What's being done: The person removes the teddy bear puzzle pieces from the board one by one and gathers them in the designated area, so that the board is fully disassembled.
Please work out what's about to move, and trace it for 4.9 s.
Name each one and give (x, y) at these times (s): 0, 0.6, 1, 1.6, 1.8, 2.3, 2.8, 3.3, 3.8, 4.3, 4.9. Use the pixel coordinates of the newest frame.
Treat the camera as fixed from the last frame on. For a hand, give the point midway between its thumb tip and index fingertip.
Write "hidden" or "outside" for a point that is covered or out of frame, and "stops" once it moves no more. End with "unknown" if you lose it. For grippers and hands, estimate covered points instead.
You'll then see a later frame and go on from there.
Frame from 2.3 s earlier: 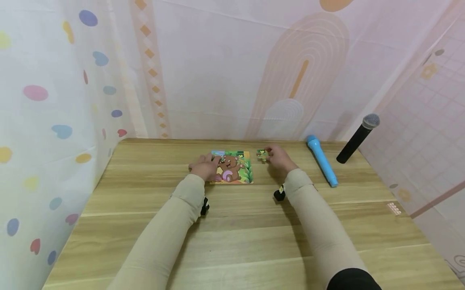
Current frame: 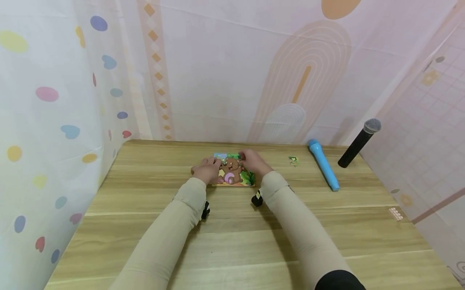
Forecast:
puzzle edge piece with bear forehead and green foliage: (233, 159) (233, 158) (233, 158) (232, 158) (235, 157) (254, 157) (272, 159) (276, 158) stops
right hand: (229, 158) (225, 159) (227, 159) (228, 159) (230, 158) (248, 156) (264, 158) (267, 158) (254, 152) (222, 161) (215, 164)

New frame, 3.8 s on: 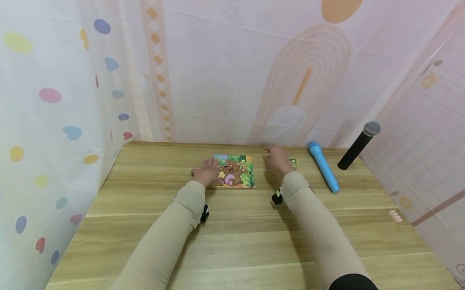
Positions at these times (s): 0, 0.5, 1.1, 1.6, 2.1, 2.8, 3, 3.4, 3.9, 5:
puzzle corner piece with blue sky: (222, 160) (222, 160) (222, 160) (222, 160) (223, 160) (230, 158) (239, 157) (257, 158) (260, 160) hidden
right hand: (254, 154) (223, 163) (216, 165) (215, 163) (216, 164) (224, 162) (231, 160) (249, 161) (251, 163) (237, 170)

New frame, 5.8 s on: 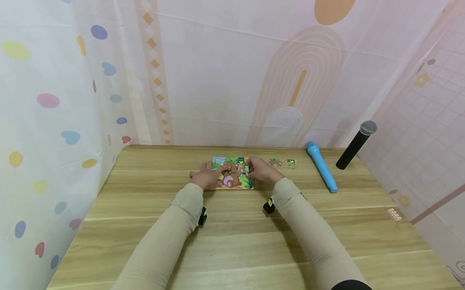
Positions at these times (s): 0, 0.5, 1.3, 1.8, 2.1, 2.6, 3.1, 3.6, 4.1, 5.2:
puzzle edge piece with bear paw and leaves: (243, 169) (243, 169) (273, 171) (293, 175) stops
right hand: (235, 170) (236, 169) (265, 168) (284, 175) (287, 175) (258, 167) (223, 171) (222, 170) (224, 170) (227, 167)

